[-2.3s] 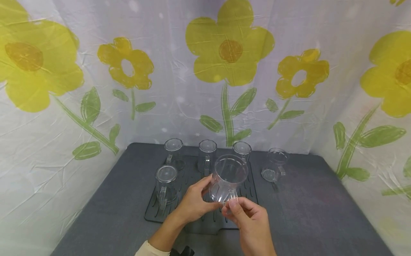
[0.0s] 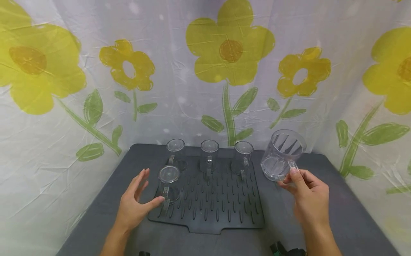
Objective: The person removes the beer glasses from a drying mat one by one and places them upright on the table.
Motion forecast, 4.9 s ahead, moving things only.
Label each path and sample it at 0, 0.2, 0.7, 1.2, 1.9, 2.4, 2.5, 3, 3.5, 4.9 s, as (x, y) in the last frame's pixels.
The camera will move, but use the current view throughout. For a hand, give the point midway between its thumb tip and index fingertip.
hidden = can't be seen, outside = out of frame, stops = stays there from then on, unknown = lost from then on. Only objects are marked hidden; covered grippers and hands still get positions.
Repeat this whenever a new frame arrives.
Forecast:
clear beer mug: (282, 155) (287, 155) (296, 153) (302, 151) (307, 151) (307, 154) (306, 156) (302, 161) stops
left hand: (151, 183) (150, 187) (151, 197) (155, 204) unknown
right hand: (284, 172) (288, 171) (299, 168) (308, 166) (316, 165) (313, 166) (311, 166) (307, 170) (305, 173) (325, 165)

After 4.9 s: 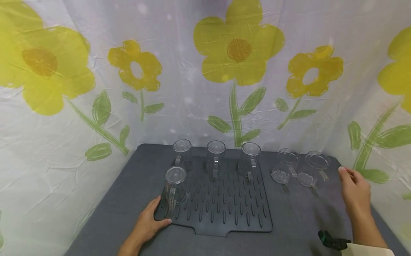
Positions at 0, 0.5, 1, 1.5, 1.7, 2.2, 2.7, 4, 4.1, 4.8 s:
right hand: (337, 168) (318, 167) (305, 171) (288, 172) (277, 173) (239, 175) (216, 180) (174, 196) (173, 197) (166, 200)

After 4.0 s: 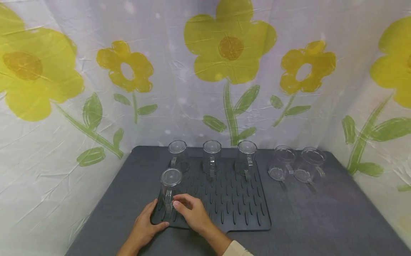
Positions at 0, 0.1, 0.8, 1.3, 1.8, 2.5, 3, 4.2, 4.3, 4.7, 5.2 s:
clear beer mug: (172, 187) (172, 187) (172, 187) (172, 187) (173, 188) (176, 189) (186, 188) (230, 177) (234, 176) (245, 172) (240, 175)
right hand: (171, 199) (169, 199) (162, 203) (158, 203) (160, 205) (165, 207) (177, 207) (223, 202) (226, 201) (238, 195) (238, 198)

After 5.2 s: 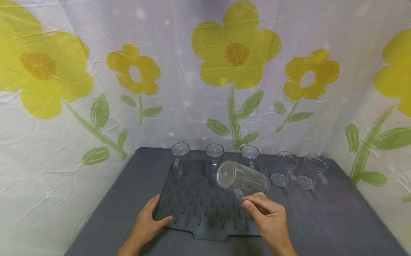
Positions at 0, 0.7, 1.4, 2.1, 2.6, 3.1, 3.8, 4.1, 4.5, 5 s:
clear beer mug: (242, 178) (240, 180) (240, 182) (238, 185) (236, 186) (232, 183) (234, 184) (233, 183) (232, 182) (229, 181)
left hand: (162, 204) (172, 195) (195, 184) (212, 180) (214, 183) (210, 181) (213, 188) (214, 189) (216, 191) (218, 191)
right hand: (240, 201) (234, 206) (227, 209) (225, 212) (229, 208) (250, 198) (244, 199) (243, 196) (237, 196) (226, 197)

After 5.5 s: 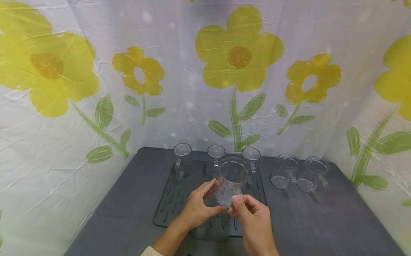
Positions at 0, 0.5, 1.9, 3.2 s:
clear beer mug: (231, 181) (245, 178) (324, 158) hidden
left hand: (217, 191) (192, 192) (163, 211) unknown
right hand: (228, 198) (244, 195) (328, 172) unknown

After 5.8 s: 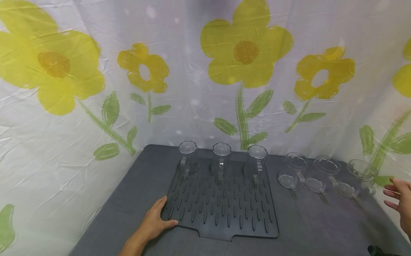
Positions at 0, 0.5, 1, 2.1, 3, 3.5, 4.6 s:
right hand: (384, 178) (383, 176) (364, 183) (306, 176) (280, 167) (267, 164) (257, 164)

